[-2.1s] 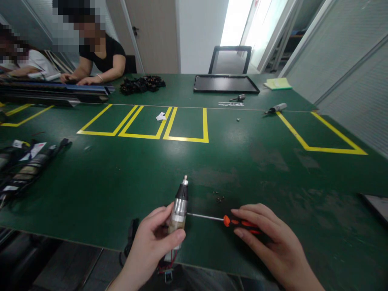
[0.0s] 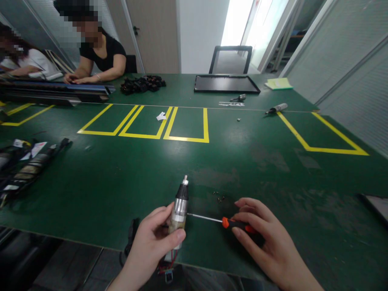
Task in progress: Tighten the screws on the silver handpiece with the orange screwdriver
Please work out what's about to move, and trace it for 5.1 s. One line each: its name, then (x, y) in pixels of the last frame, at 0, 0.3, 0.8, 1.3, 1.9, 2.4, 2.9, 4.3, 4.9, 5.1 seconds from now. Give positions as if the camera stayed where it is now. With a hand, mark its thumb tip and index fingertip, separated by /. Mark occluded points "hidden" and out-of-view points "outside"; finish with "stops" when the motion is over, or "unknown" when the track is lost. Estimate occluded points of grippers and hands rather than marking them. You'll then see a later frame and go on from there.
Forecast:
right hand: (236, 225)/(231, 223) (237, 225)/(235, 224) (229, 234)/(225, 224) (236, 225)/(227, 217) (233, 226)/(224, 215) (236, 222)/(231, 212) (236, 225)/(231, 218) (241, 226)/(233, 218) (239, 222)/(231, 218) (237, 227)/(231, 217)

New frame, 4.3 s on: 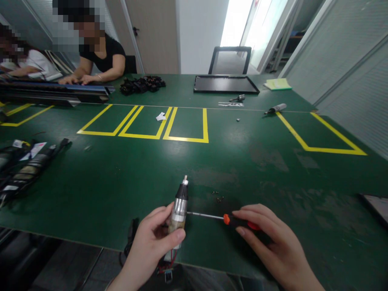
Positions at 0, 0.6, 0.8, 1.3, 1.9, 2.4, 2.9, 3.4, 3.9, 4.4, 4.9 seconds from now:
right hand: (240, 225)/(233, 217) (238, 222)/(231, 217) (237, 226)/(231, 216) (240, 224)/(234, 222) (240, 225)/(229, 219) (237, 223)/(229, 209) (240, 222)/(232, 216) (238, 224)/(232, 217) (234, 225)/(232, 219) (241, 225)/(233, 212) (240, 222)/(231, 219)

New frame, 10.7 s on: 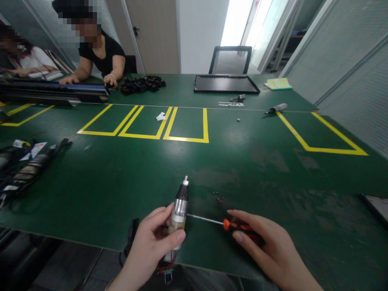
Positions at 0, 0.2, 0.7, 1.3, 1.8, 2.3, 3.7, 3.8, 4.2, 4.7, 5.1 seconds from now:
right hand: (235, 229)/(228, 214) (239, 226)/(226, 219) (237, 225)/(230, 215) (234, 229)/(226, 214) (236, 225)/(229, 218) (234, 227)/(228, 213) (236, 220)/(231, 211) (235, 220)/(230, 217) (234, 226)/(226, 220) stops

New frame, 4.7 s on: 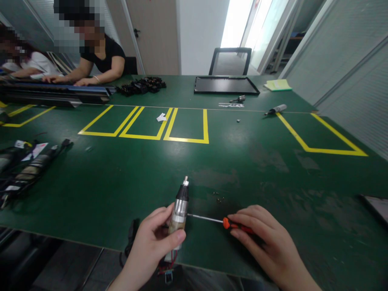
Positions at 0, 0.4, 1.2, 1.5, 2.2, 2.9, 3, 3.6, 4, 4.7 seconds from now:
right hand: (233, 226)/(226, 220) (231, 225)/(227, 220) (235, 225)/(227, 213) (236, 222)/(229, 218) (235, 225)/(233, 219) (230, 233)/(226, 219) (235, 230)/(226, 220) (237, 224)/(227, 209) (236, 222)/(230, 221) (237, 228)/(227, 212)

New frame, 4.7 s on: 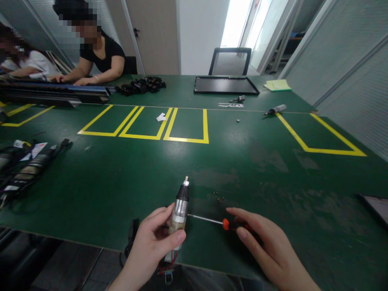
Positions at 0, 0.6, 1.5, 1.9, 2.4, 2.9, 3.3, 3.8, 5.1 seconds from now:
right hand: (237, 228)/(227, 212) (236, 227)/(230, 211) (238, 224)/(233, 218) (237, 222)/(230, 219) (233, 227)/(231, 224) (237, 226)/(229, 218) (235, 226)/(228, 221) stops

